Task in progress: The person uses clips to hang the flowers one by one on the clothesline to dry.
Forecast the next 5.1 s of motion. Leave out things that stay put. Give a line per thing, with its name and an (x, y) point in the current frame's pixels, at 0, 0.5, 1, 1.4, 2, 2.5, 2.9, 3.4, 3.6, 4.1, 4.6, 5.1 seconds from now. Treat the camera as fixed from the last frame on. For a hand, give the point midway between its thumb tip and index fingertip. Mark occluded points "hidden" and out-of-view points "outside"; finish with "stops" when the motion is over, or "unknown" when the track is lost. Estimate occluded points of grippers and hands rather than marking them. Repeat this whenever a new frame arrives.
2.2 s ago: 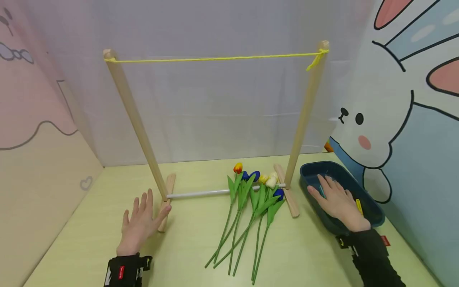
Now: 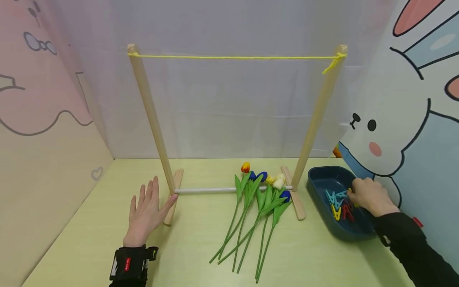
blue tulip: (245, 213) (245, 213) (245, 213) (245, 213) (245, 213) (245, 213) (245, 213) (246, 209) (239, 199) (224, 183) (205, 167) (188, 156)
yellow clothespin: (356, 204) (328, 189) (300, 173) (291, 167) (289, 168) (293, 169) (294, 169) (295, 170) (295, 171) (296, 172) (295, 172) (291, 169)
right hand: (351, 195) (328, 179) (293, 172) (288, 167) (286, 165) (290, 164) (291, 163) (291, 163) (292, 163) (292, 164) (291, 164) (289, 162)

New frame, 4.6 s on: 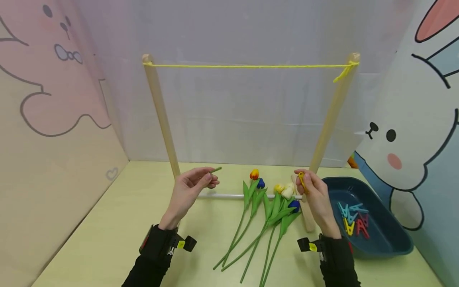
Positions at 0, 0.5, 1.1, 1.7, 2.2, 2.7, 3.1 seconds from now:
blue tulip: (212, 172) (195, 161) (184, 147) (178, 140) (176, 133) (175, 126) (177, 124)
yellow clothespin: (303, 181) (299, 178) (286, 162) (274, 146) (266, 135) (252, 124) (229, 99)
left hand: (212, 175) (197, 152) (183, 134) (176, 124) (173, 116) (173, 109) (174, 107)
right hand: (299, 173) (296, 171) (281, 156) (268, 146) (259, 137) (247, 122) (230, 101)

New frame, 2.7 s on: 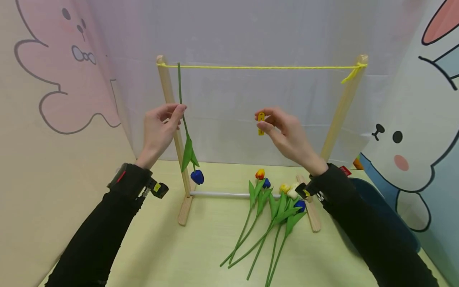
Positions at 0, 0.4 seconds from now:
yellow clothespin: (261, 123) (239, 99)
right hand: (256, 121) (240, 101)

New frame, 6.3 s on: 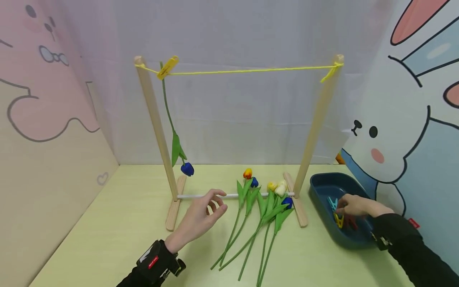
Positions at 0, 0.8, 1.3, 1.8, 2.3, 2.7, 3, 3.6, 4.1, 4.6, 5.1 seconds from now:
yellow clothespin: (339, 220) (339, 220) (339, 220) (340, 223) (343, 224) (341, 206) (329, 201) (306, 188) (284, 177) (289, 180) (289, 181)
left hand: (225, 202) (226, 216) (227, 217) (227, 218) (227, 219) (229, 224) (229, 222) (232, 218) (237, 227) (238, 228) (238, 224)
right hand: (335, 212) (337, 217) (336, 218) (334, 215) (334, 211) (332, 200) (332, 183) (293, 170) (281, 173) stops

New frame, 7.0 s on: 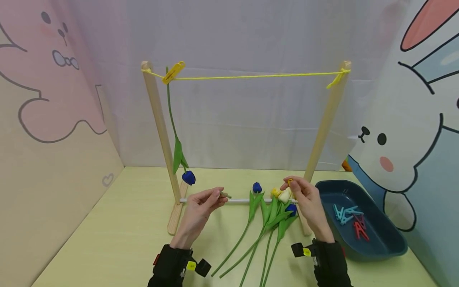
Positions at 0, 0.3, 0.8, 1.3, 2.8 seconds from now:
red and yellow tulip: (221, 195) (216, 185) (203, 165) (199, 153) (195, 130)
yellow clothespin: (290, 184) (284, 180) (265, 155) (248, 124) (202, 72)
left hand: (220, 192) (216, 183) (206, 158) (201, 146) (197, 117)
right hand: (287, 181) (281, 174) (265, 153) (251, 126) (205, 65)

